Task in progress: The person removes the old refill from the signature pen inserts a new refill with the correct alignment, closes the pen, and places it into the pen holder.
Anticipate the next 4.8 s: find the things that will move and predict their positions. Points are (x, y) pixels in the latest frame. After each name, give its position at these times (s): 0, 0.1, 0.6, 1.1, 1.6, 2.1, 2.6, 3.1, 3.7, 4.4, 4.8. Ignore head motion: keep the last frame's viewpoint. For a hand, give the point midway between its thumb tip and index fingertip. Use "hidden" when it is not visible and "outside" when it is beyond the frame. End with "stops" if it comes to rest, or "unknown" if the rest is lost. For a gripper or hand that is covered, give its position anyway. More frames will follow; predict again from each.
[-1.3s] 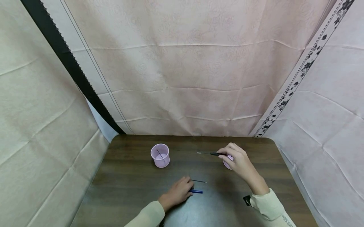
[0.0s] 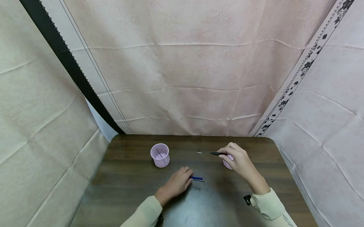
blue pen barrel: (193, 178) (193, 176) (191, 167) (189, 157) (189, 153) (190, 152) (191, 152) (194, 153) (197, 153) stops
left hand: (191, 179) (191, 177) (189, 168) (188, 158) (189, 154) (189, 154) (190, 153) (192, 153) (194, 153) stops

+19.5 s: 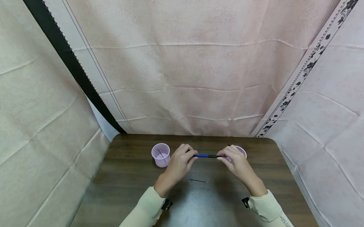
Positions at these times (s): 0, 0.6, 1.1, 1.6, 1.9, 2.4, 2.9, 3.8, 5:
blue pen barrel: (197, 156) (198, 155) (201, 156) (204, 158) (210, 154) (224, 150) (234, 149) (239, 154) hidden
black pen grip section with refill: (215, 156) (215, 155) (216, 157) (220, 157) (227, 155) (240, 150) (248, 149) (248, 150) hidden
left hand: (197, 156) (197, 155) (199, 157) (201, 157) (198, 155) (195, 159) (192, 168) (191, 172) unknown
right hand: (216, 158) (215, 157) (211, 158) (213, 158) (222, 155) (236, 150) (246, 148) (248, 148) unknown

